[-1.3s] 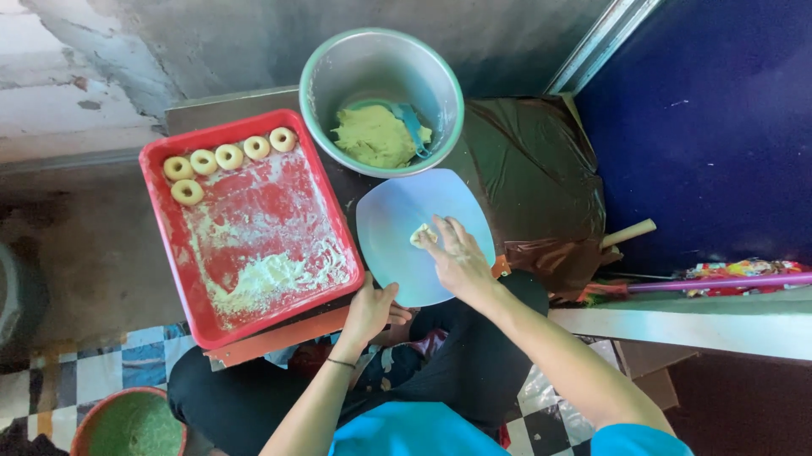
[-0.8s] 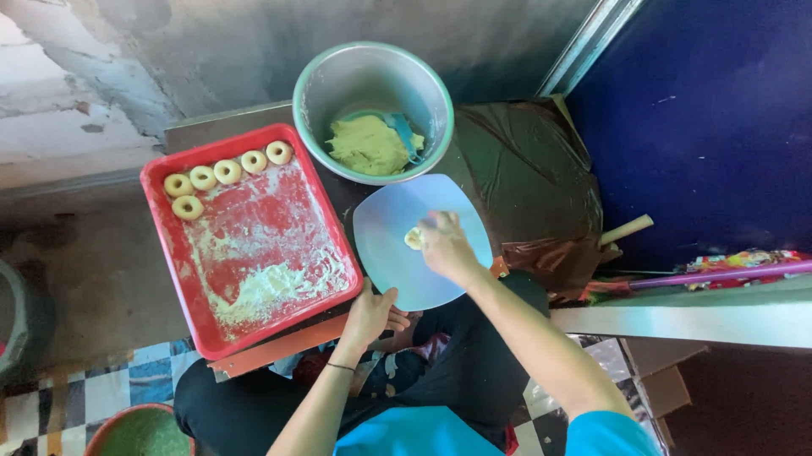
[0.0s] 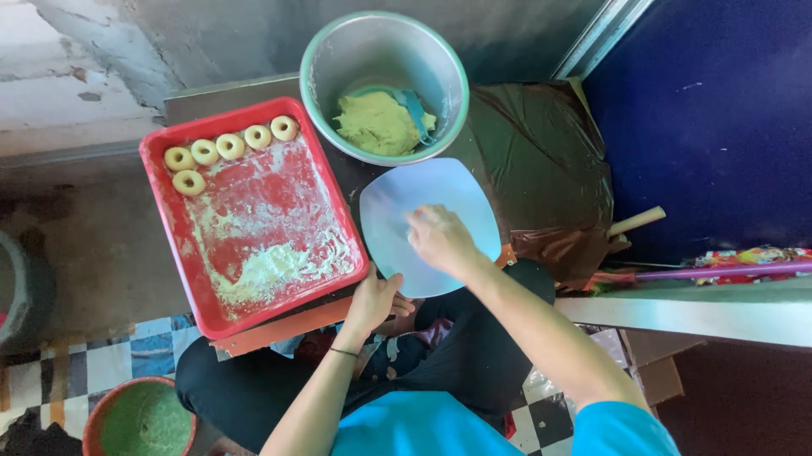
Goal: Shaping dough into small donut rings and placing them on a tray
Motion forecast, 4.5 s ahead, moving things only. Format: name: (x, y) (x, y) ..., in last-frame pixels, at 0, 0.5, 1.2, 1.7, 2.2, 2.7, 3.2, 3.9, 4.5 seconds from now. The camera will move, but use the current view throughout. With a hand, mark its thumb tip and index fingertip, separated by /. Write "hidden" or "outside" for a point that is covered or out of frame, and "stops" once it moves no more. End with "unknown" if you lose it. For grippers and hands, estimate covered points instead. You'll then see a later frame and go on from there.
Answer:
small piece of pale dough: (414, 233) (439, 236) (432, 236) (431, 233) (433, 234) (433, 218) (433, 220) (430, 229) (422, 245)
right hand: (413, 235)/(413, 225) (443, 248)/(435, 233) (438, 242)/(434, 230) (438, 235)/(435, 229) (439, 243)/(433, 231) (432, 220)/(437, 212) (449, 254)/(432, 226) (439, 250)/(430, 225) (420, 246)/(421, 239)

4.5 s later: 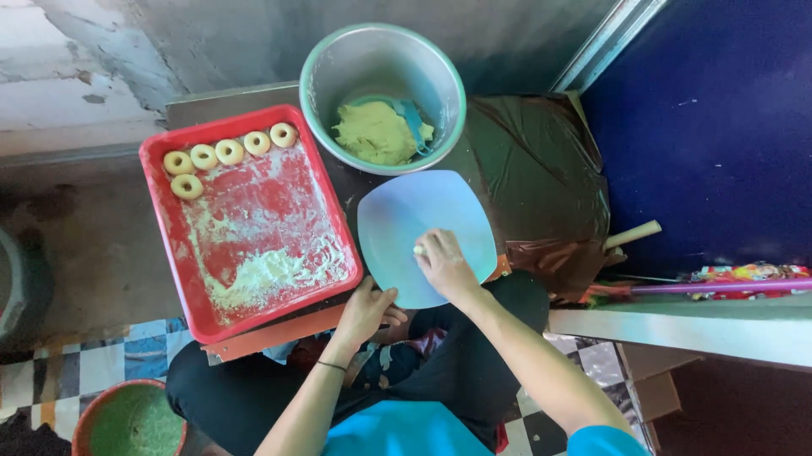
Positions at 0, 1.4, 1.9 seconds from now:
right hand: (418, 251)/(419, 243) (421, 235)/(410, 224) (368, 130)/(354, 113)

